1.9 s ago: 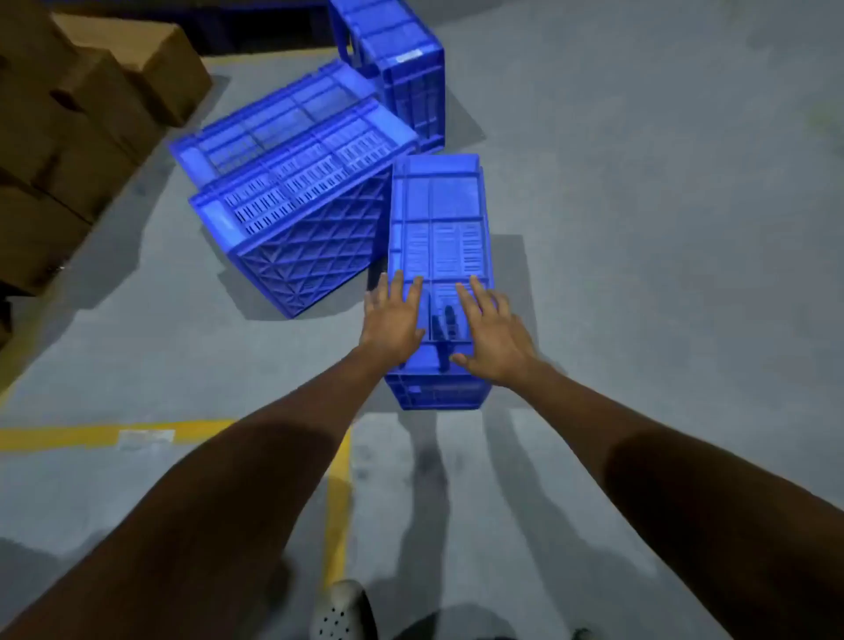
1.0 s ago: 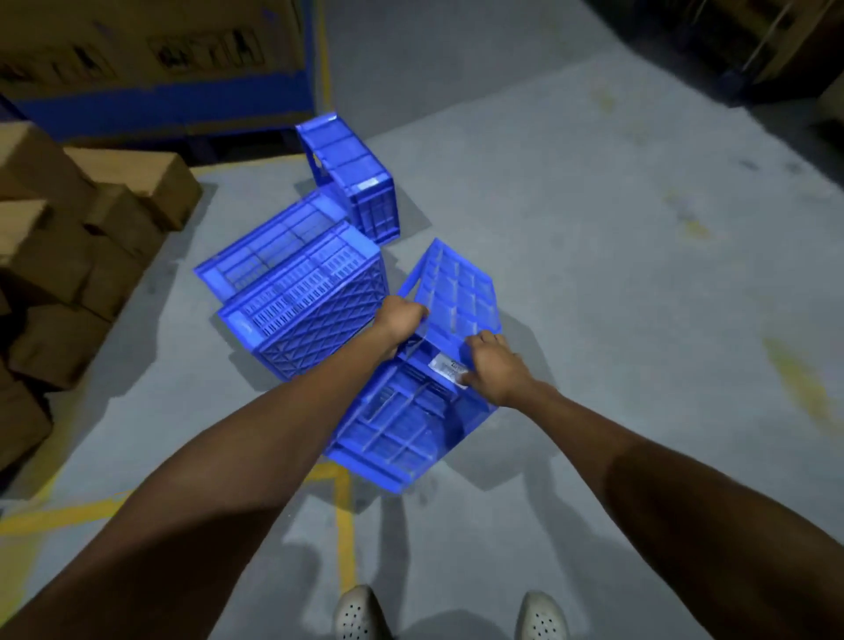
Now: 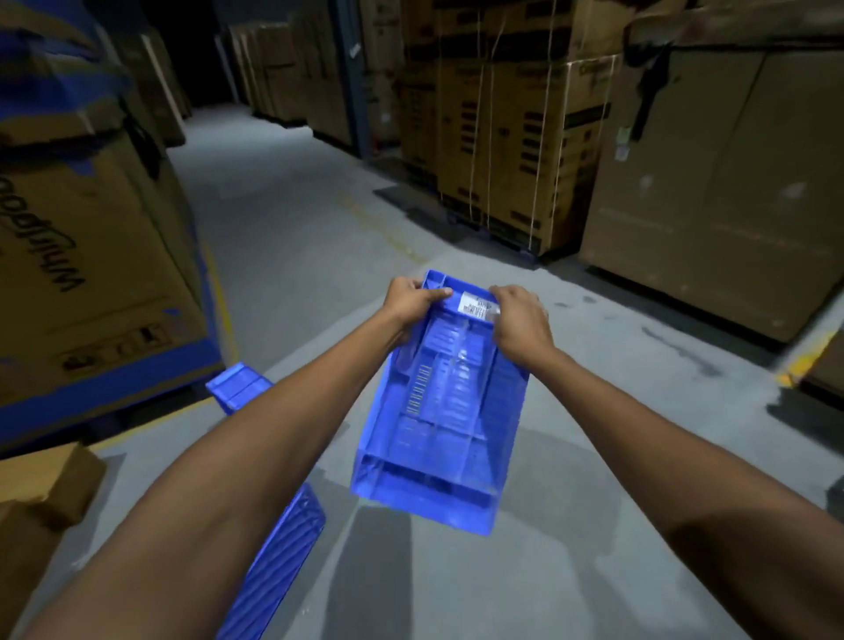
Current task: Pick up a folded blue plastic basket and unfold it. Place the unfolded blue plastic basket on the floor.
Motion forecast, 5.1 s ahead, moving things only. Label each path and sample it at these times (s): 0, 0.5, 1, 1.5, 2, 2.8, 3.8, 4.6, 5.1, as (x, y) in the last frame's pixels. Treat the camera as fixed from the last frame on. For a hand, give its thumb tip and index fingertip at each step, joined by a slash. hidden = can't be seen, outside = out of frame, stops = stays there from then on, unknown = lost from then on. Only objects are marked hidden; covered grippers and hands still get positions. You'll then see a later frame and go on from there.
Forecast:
blue plastic basket: (444, 402) (515, 315) (522, 221) (541, 210) (586, 203) (626, 262) (626, 313) (637, 291) (637, 291)
left hand: (452, 297)/(448, 300) (500, 225)/(491, 225) (513, 267)/(517, 261) (547, 208)/(551, 205) (591, 201)/(594, 200) (619, 270)/(622, 268) (621, 325)/(623, 320) (642, 222)/(643, 209) (654, 179)/(652, 160)
right hand: (495, 316)/(495, 289) (517, 305)/(532, 277) (571, 201)/(575, 202) (566, 202)/(579, 193) (619, 214)/(623, 209) (645, 274)/(643, 273) (640, 333)/(642, 331) (643, 228)/(659, 216) (660, 182)/(680, 163)

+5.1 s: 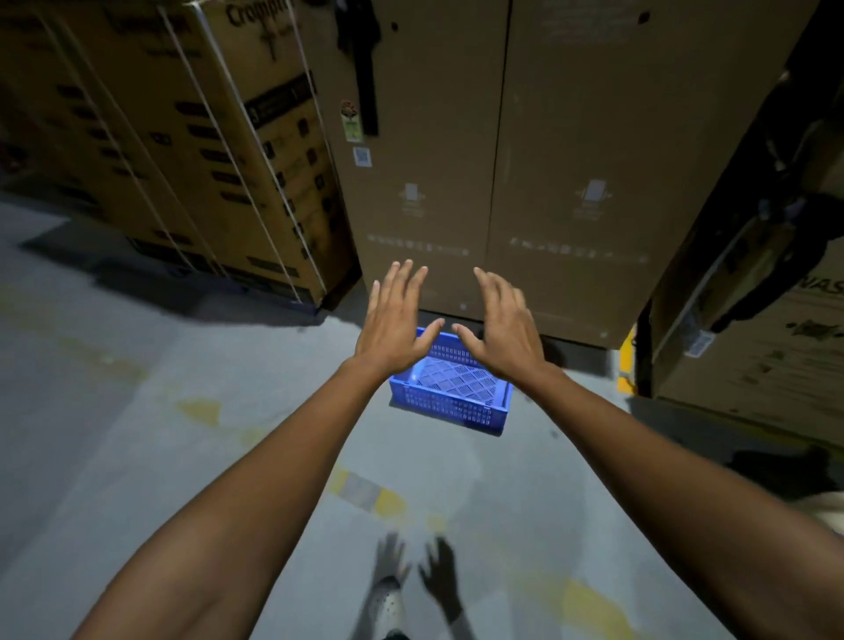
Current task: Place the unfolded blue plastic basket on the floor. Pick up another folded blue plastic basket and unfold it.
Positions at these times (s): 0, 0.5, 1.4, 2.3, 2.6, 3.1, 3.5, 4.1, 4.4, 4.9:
left hand: (439, 319)/(419, 269) (343, 514)/(291, 442) unknown
right hand: (455, 326)/(480, 271) (353, 518)/(378, 415) unknown

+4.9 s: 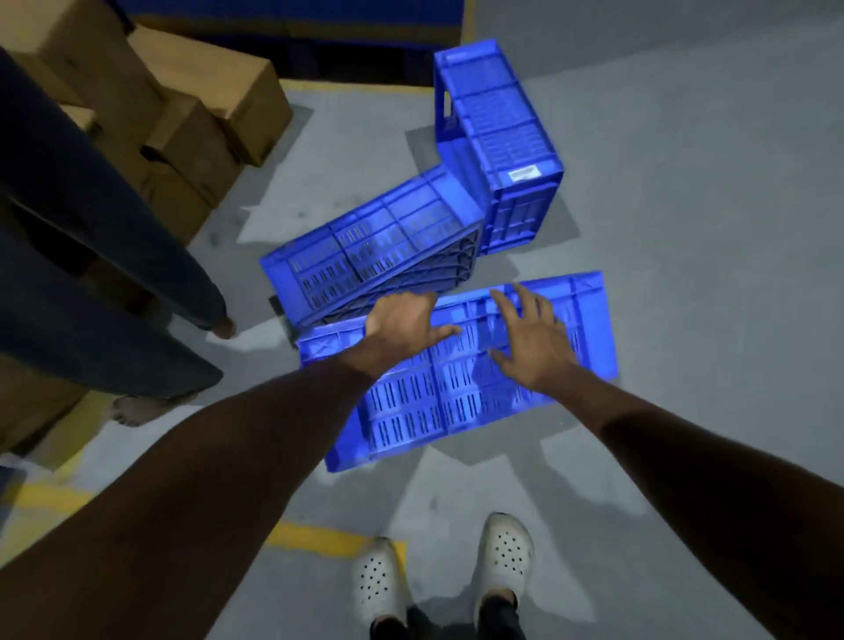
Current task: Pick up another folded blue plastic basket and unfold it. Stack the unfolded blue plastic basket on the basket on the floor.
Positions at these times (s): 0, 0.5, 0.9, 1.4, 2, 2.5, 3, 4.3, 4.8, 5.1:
blue plastic basket: (459, 369) (581, 312) (678, 159) outside outside outside outside outside outside outside
left hand: (459, 326)/(423, 302) outside unknown
right hand: (489, 352)/(499, 290) outside unknown

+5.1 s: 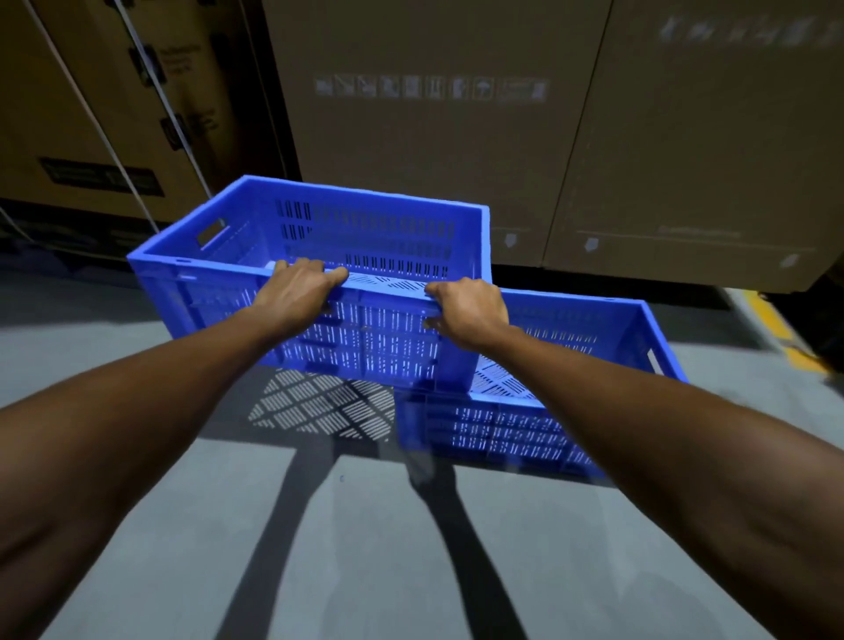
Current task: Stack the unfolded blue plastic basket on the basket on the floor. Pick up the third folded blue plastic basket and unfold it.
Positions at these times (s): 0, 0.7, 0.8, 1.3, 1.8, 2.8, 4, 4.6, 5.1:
blue plastic basket: (330, 284) (373, 295) (385, 297) (450, 299) (509, 307) (555, 314) stops
left hand: (327, 305)/(329, 286) (397, 328)/(384, 295) (412, 329)/(400, 298) (484, 329)/(476, 301) (556, 334)/(547, 306) (621, 302)/(598, 311) outside unknown
right hand: (424, 315)/(429, 292) (471, 324)/(476, 300) (484, 326)/(493, 300) (544, 353)/(582, 331) (613, 351)/(651, 333) (638, 304)/(640, 320) (786, 14)/(787, 19) unknown

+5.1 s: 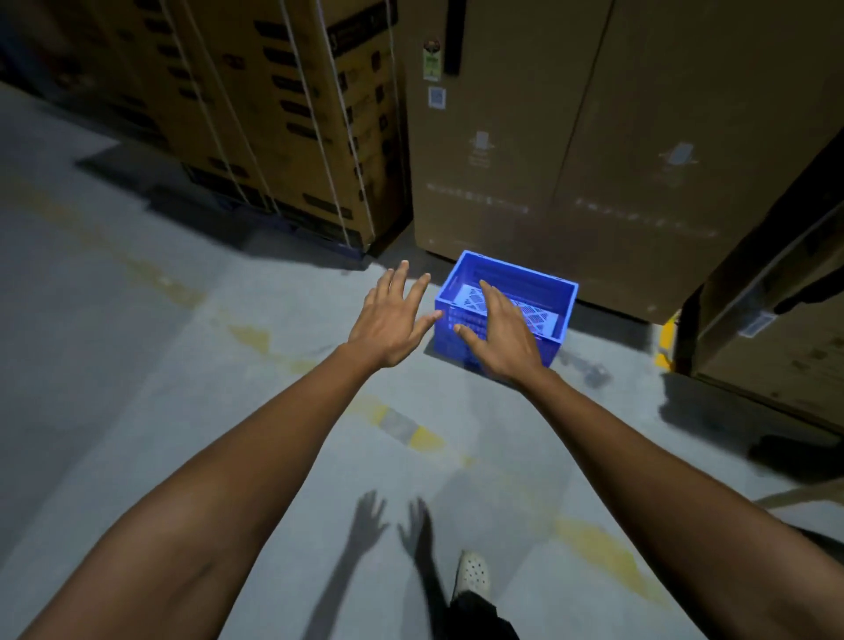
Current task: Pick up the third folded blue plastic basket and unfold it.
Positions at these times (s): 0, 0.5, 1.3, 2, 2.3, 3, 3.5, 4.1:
left hand: (435, 309)/(421, 273) (214, 556)/(194, 477) outside unknown
right hand: (455, 323)/(484, 283) (222, 562)/(268, 458) outside unknown

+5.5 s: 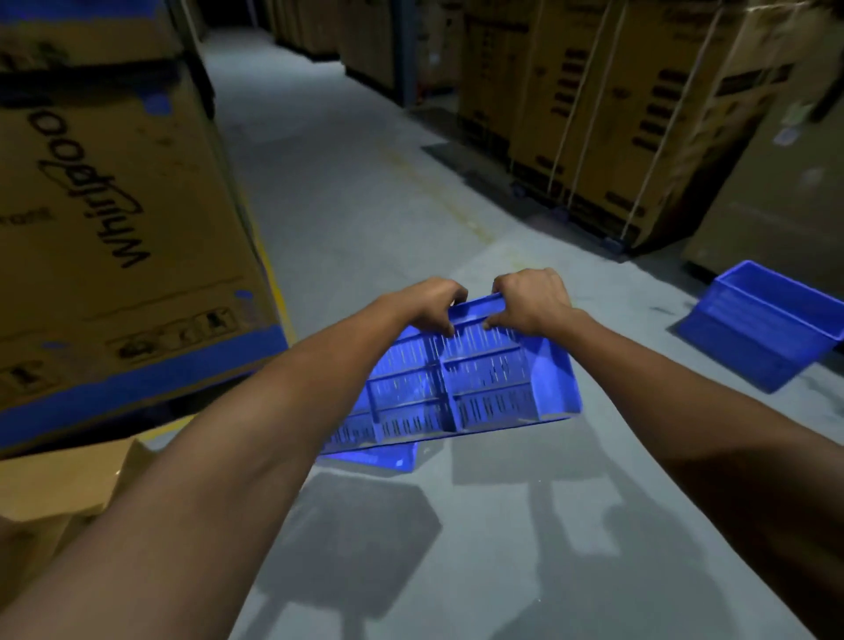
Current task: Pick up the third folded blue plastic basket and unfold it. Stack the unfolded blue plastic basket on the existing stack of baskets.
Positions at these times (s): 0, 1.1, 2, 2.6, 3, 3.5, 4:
blue plastic basket: (448, 380) (704, 270) (800, 234) (833, 188) (804, 149) (747, 190) (709, 232)
left hand: (448, 336)/(450, 313) (766, 228)/(744, 214) outside/(839, 201) outside (841, 158)/outside (765, 204)/(773, 194) (724, 247)/(732, 241)
right hand: (481, 321)/(499, 295) (820, 235)/outside outside outside outside (784, 203)/(792, 200) (736, 251)/(744, 248)

